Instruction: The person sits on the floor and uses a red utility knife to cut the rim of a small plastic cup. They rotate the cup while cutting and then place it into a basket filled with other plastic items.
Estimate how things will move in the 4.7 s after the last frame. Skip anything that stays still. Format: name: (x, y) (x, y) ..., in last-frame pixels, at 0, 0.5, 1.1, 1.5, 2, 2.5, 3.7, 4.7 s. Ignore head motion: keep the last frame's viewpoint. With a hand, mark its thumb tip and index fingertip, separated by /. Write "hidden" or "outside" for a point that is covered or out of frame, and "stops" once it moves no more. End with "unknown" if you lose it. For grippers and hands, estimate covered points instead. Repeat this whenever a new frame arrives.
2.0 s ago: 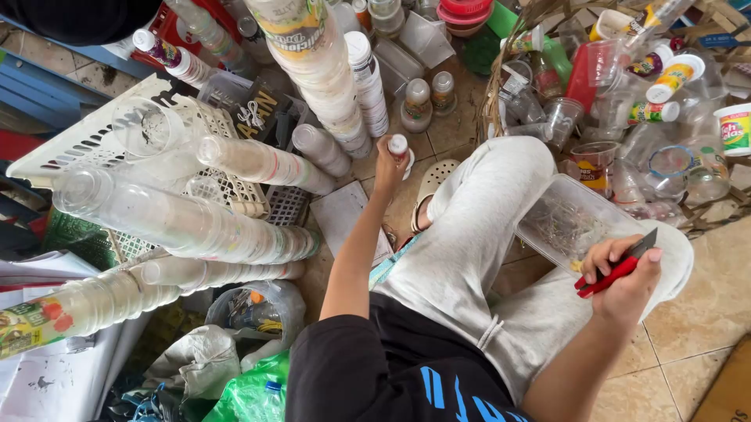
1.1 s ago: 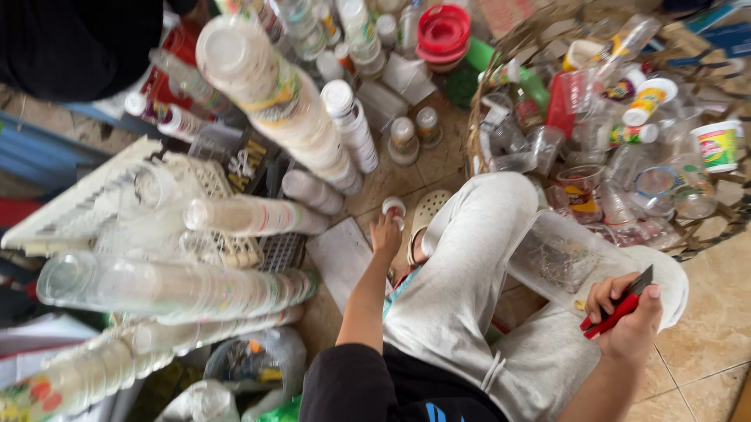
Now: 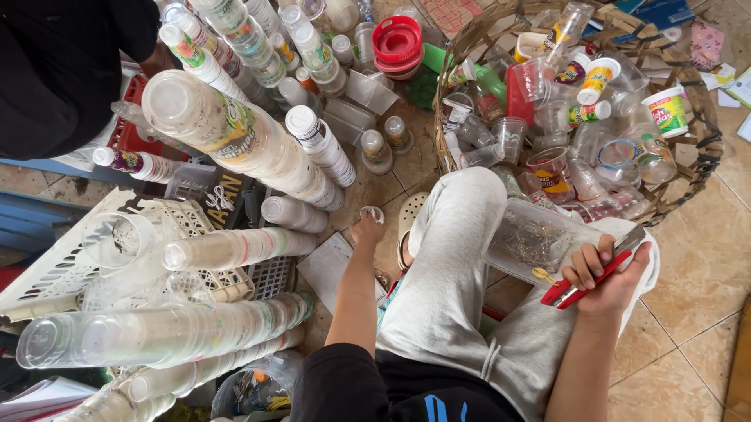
red utility knife: (596, 270) (602, 271) (600, 272) (604, 276) (606, 277) (605, 268) (614, 257) (591, 268)
white cup with dark label: hidden hidden hidden hidden hidden hidden (496, 98) (525, 136)
left hand: (380, 223)/(372, 213) (377, 227)/(370, 211) (374, 232)/(371, 213) (379, 235)/(370, 217) (373, 202)/(368, 203) (424, 103)/(411, 106) (491, 103)/(497, 95) (524, 157)/(529, 148)
right hand: (650, 241)/(612, 260) (654, 245)/(618, 262) (653, 246)/(617, 263) (656, 248)/(625, 267) (658, 248)/(630, 267) (656, 239)/(631, 256) (660, 234)/(633, 252) (635, 248)/(611, 258)

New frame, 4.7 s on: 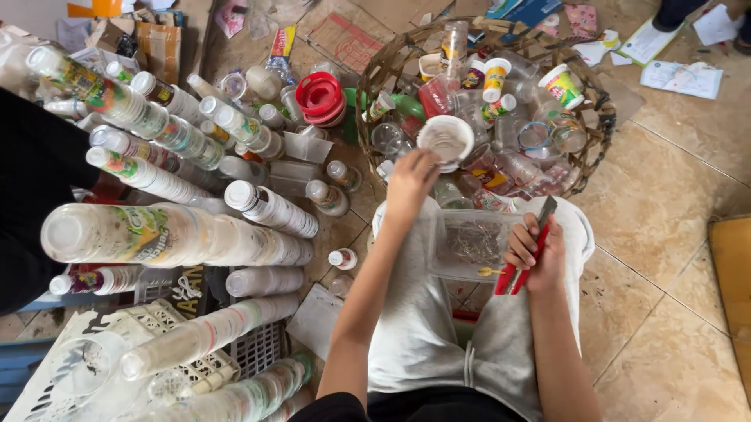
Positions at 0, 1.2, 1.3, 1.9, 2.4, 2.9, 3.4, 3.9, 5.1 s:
red utility knife: (528, 247) (525, 246) (525, 246) (526, 243) (526, 246) (547, 274) (529, 184) (513, 187) (518, 180)
yellow Ale-ale plastic cup: (495, 79) (495, 79) (495, 79) (493, 81) (524, 122) (489, 199) (473, 155) (479, 133) (474, 131)
white cup with dark label: (445, 142) (395, 103) stops
left hand: (436, 166)/(436, 158) (481, 127)/(484, 111) (479, 124)/(492, 103) (495, 117)/(494, 97) (505, 147)/(509, 147) (462, 221)/(472, 227) (447, 159)/(457, 162) (451, 166)/(442, 148) (463, 171)/(456, 146)
right hand: (557, 218)/(541, 233) (542, 222)/(532, 237) (543, 224)/(532, 238) (541, 222)/(531, 236) (551, 214)/(536, 227) (574, 237)/(560, 243) (503, 163)/(512, 155) stops

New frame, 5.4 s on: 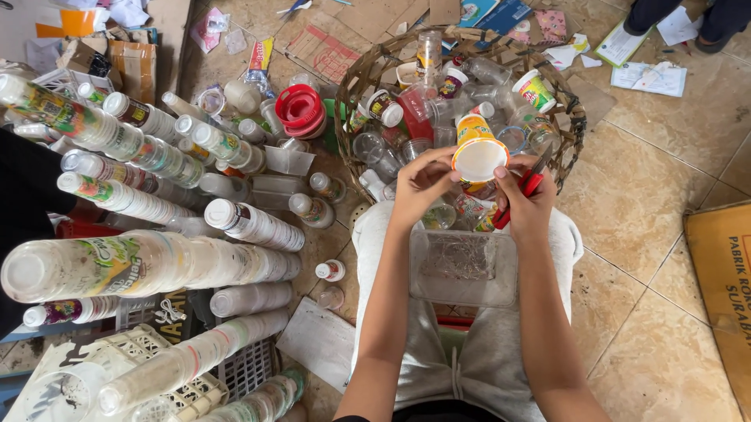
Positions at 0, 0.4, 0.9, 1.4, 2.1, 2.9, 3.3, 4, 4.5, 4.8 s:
red utility knife: (526, 186) (527, 187) (523, 185) (514, 185) (520, 186) (515, 184) (518, 182) (510, 191) (514, 266) (484, 302)
yellow Ale-ale plastic cup: (478, 148) (479, 144) (473, 146) (477, 145) (473, 136) (445, 161) (454, 168) (437, 169) (433, 224) (410, 259)
left hand: (462, 176)/(457, 149) (454, 165)/(454, 150) (460, 172)/(453, 154) (459, 169)/(452, 152) (466, 179)/(448, 157) (462, 177)/(444, 149) (473, 191)/(450, 146) (441, 170)/(430, 153) (421, 215)/(438, 194) (409, 253)/(408, 227)
right hand: (500, 169)/(510, 163) (499, 174)/(508, 167) (492, 174)/(506, 161) (475, 181)/(503, 153) (488, 171)/(500, 163) (485, 171)/(493, 168) (490, 168)/(502, 158) (474, 187)/(498, 167) (518, 241)/(503, 242) (483, 298)/(475, 303)

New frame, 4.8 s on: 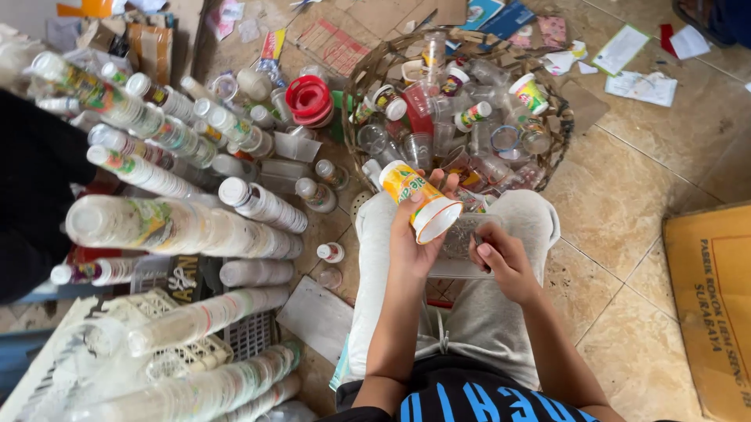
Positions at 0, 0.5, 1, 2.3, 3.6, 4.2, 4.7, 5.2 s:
red utility knife: (481, 249) (500, 246) (495, 247) (460, 235) (487, 235) (518, 222) (511, 227) (524, 233)
yellow Ale-ale plastic cup: (418, 200) (443, 196) (441, 198) (408, 190) (409, 200) (436, 140) (437, 173) (470, 189)
left hand: (417, 193)/(418, 173) (418, 187)/(442, 162) (424, 192)/(435, 162) (397, 180)/(402, 169) (391, 186)/(401, 179) (410, 124)/(441, 110) (427, 158)/(432, 138) (489, 191)/(489, 160)
right hand: (481, 244)/(473, 250) (489, 245)/(489, 245) (479, 248)/(485, 240) (445, 237)/(443, 212) (472, 246)/(477, 227) (488, 229)/(502, 223) (506, 228)/(495, 225) (510, 237)/(507, 232)

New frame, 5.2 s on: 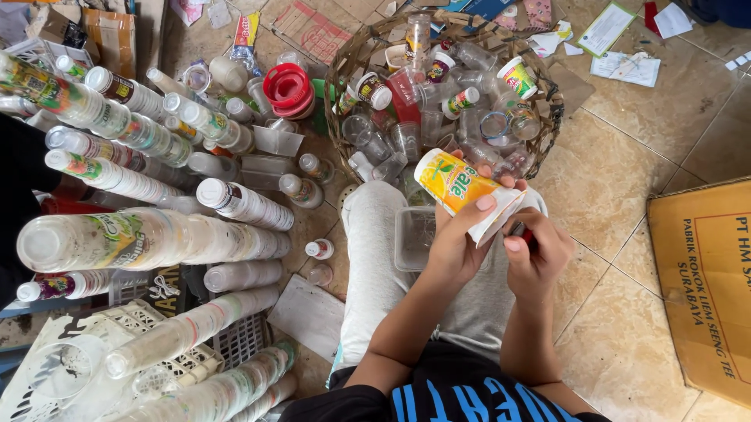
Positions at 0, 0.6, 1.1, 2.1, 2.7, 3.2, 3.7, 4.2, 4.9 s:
red utility knife: (522, 234) (519, 236) (509, 234) (517, 220) (513, 233) (516, 232) (511, 239) (514, 234) (518, 226)
left hand: (487, 196)/(484, 161) (505, 202)/(469, 159) (505, 201)/(478, 179) (502, 208)/(460, 178) (488, 194)/(465, 166) (489, 184)/(475, 169) (499, 186)/(487, 177) (493, 200)/(477, 186) (495, 203)/(456, 178)
right hand: (509, 240)/(504, 233) (495, 239)/(509, 235) (490, 232)/(498, 234) (516, 210)/(515, 229) (482, 236)/(497, 208) (483, 236)/(479, 224) (490, 236)/(489, 233) (497, 223)/(494, 214) (503, 213)/(500, 207)

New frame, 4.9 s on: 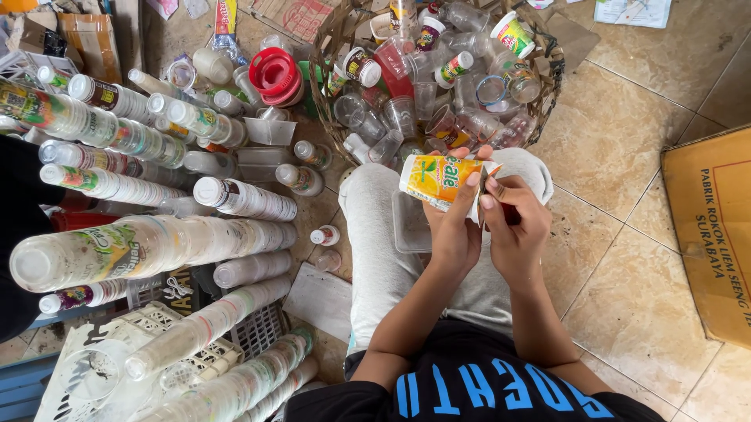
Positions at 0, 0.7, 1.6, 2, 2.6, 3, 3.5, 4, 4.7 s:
red utility knife: (502, 205) (488, 221) (485, 215) (482, 233) (488, 228) (487, 224) (481, 221) (492, 212) (472, 214)
yellow Ale-ale plastic cup: (446, 183) (427, 203) (436, 210) (430, 207) (431, 208) (426, 209) (395, 204) (405, 200) (433, 206)
left hand: (477, 183)/(438, 159) (455, 198)/(418, 178) (469, 206)/(427, 188) (455, 203)/(421, 187) (455, 202)/(423, 186) (453, 206)/(416, 186) (397, 197)/(378, 176) (408, 195)/(399, 178) (425, 194)/(429, 179)
right hand: (486, 192)/(482, 186) (472, 214)/(482, 190) (487, 209)/(491, 230) (467, 229)/(473, 208) (475, 221)/(471, 202) (492, 211)/(485, 193) (458, 225)/(466, 200) (479, 208)/(480, 198) (469, 213)/(457, 201)

